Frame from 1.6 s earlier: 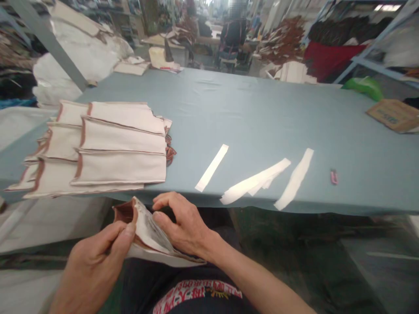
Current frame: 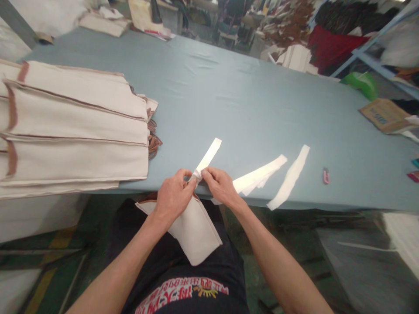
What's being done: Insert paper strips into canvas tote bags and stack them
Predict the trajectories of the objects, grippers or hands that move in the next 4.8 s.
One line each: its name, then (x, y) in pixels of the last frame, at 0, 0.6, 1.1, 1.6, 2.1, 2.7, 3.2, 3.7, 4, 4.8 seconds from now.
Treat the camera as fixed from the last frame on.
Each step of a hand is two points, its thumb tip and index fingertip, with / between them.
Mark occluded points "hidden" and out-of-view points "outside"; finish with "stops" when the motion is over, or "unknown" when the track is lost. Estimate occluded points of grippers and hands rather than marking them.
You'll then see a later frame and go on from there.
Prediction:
cream canvas tote bag with brown lining: (191, 229) (187, 222) (187, 222) (187, 222) (187, 222) (167, 236) (179, 258) (135, 294) (135, 304) (152, 303)
white paper strip: (209, 156) (209, 157) (231, 130) (250, 106) (203, 165) (186, 160) (126, 200) (129, 251) (114, 261) (132, 271)
left hand: (193, 179)/(192, 177) (190, 188)/(198, 176) (186, 189)/(197, 177) (185, 189)/(196, 177) (193, 188)/(193, 177) (155, 220)/(165, 225) (162, 224)/(180, 203) (75, 279)/(112, 248) (73, 285)/(103, 274) (113, 276)/(140, 239)
right hand: (202, 172)/(207, 184) (214, 147)/(213, 159) unknown

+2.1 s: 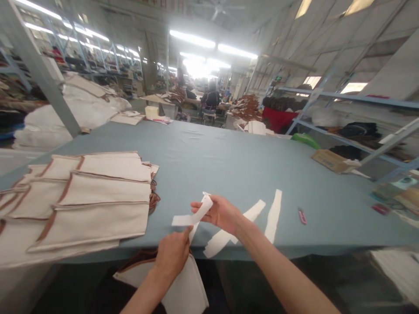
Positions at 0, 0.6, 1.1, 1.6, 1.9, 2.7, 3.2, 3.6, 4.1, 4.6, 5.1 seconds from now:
cream canvas tote bag with brown lining: (180, 286) (159, 309) outside outside outside outside outside outside outside outside outside
white paper strip: (196, 216) (179, 215) (118, 262) outside outside (128, 313) outside outside outside outside outside
left hand: (188, 240)/(188, 229) (152, 279)/(160, 287) (163, 270)/(176, 254) (105, 313)/(122, 298) outside outside/(148, 282) (132, 306)/outside outside outside outside outside
right hand: (201, 194)/(195, 203) (191, 193)/(189, 196) (154, 225)/(133, 240) (159, 262)/(161, 268) (152, 280)/(155, 298) (146, 288)/(140, 294) (150, 307)/outside (146, 311)/(144, 313) outside (117, 312)/outside (138, 287)/outside

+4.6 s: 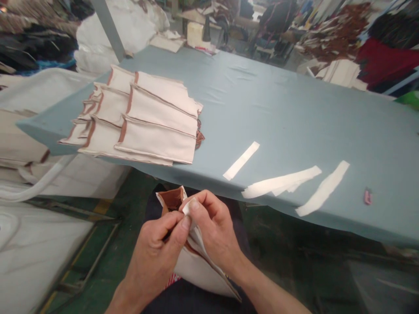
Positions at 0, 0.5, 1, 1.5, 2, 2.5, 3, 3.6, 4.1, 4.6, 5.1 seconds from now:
cream canvas tote bag with brown lining: (195, 260) (208, 258) (207, 252) (187, 247) (191, 239) (186, 242) stops
white paper strip: (188, 210) (203, 211) (200, 207) (196, 225) (199, 232) (191, 235) (188, 233) (189, 230) (190, 230) (189, 230) (193, 237)
left hand: (189, 218)/(185, 249) (201, 220)/(198, 251) (196, 215)/(198, 235) (176, 235)/(173, 260) (191, 222)/(180, 248) (187, 219)/(181, 244) (184, 220)/(176, 245) (184, 221)/(177, 245) (186, 222)/(184, 242) (181, 223)/(184, 237) (176, 228)/(183, 242)
right hand: (188, 202)/(188, 215) (203, 191)/(199, 214) (203, 196)/(201, 208) (196, 217)/(197, 228) (198, 233)/(197, 244) (191, 227)/(194, 237) (189, 224)/(191, 235) (190, 225)/(190, 235) (191, 222)/(193, 234) (189, 222)/(191, 231) (184, 228)/(190, 228)

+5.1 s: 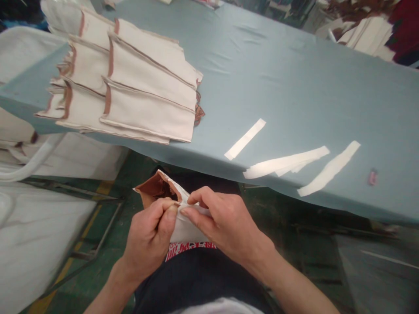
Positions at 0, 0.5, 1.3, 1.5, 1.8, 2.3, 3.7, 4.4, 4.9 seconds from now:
cream canvas tote bag with brown lining: (183, 222) (186, 223) (202, 230) (199, 231) (198, 234) (196, 238) (189, 234) (184, 246) (198, 246)
white paper strip: (191, 215) (190, 217) (195, 240) (190, 242) (190, 247) (190, 247) (192, 234) (194, 254) (204, 255)
left hand: (172, 207)/(180, 220) (182, 205)/(185, 219) (177, 215)/(180, 228) (172, 215)/(171, 234) (172, 219)/(170, 240) (175, 218)/(171, 238) (172, 203)/(181, 226) (183, 231)/(157, 247) (180, 232)/(174, 251)
right hand: (181, 206)/(187, 207) (176, 208)/(191, 208) (188, 213)/(178, 212) (180, 212)/(175, 212) (179, 217)/(179, 216) (187, 210)/(182, 216) (180, 211)/(194, 211) (183, 233)/(192, 233) (191, 235)/(201, 237)

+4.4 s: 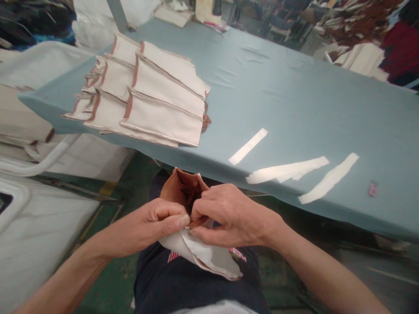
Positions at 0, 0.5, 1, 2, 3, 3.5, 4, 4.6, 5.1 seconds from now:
cream canvas tote bag with brown lining: (193, 237) (205, 239) (206, 240) (200, 251) (216, 215) (209, 240) (198, 229) (202, 230) (194, 227)
white paper strip: (200, 249) (212, 250) (214, 250) (205, 260) (245, 271) (220, 268) (194, 264) stops
left hand: (194, 221)/(168, 237) (189, 226)/(183, 243) (196, 220)/(175, 247) (195, 235)/(175, 260) (222, 247)/(194, 263) unknown
right hand: (192, 227)/(200, 227) (200, 227)/(208, 230) (199, 228)/(213, 238) (181, 240)/(210, 236) (243, 253)/(235, 251) (190, 185)/(181, 194) (220, 176)/(210, 187) (241, 188)/(229, 197) (223, 198)/(224, 193)

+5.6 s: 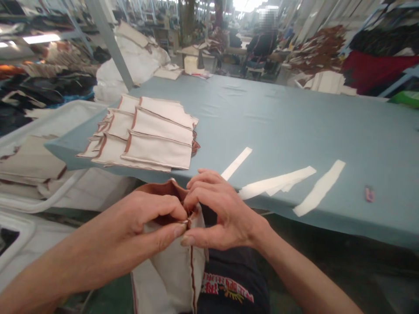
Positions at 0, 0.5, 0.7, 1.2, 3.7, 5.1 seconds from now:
cream canvas tote bag with brown lining: (174, 257) (177, 259) (173, 261) (168, 266) (181, 262) (177, 266)
left hand: (181, 224)/(173, 246) (179, 224)/(176, 240) (178, 225)/(172, 243) (176, 226)/(172, 243) (160, 227)/(180, 231) (167, 223)/(159, 240)
right hand: (170, 244)/(184, 217) (182, 229)/(193, 229) (177, 229)/(192, 233) (179, 229)/(193, 232) (190, 225)/(188, 233) (178, 240)/(185, 246)

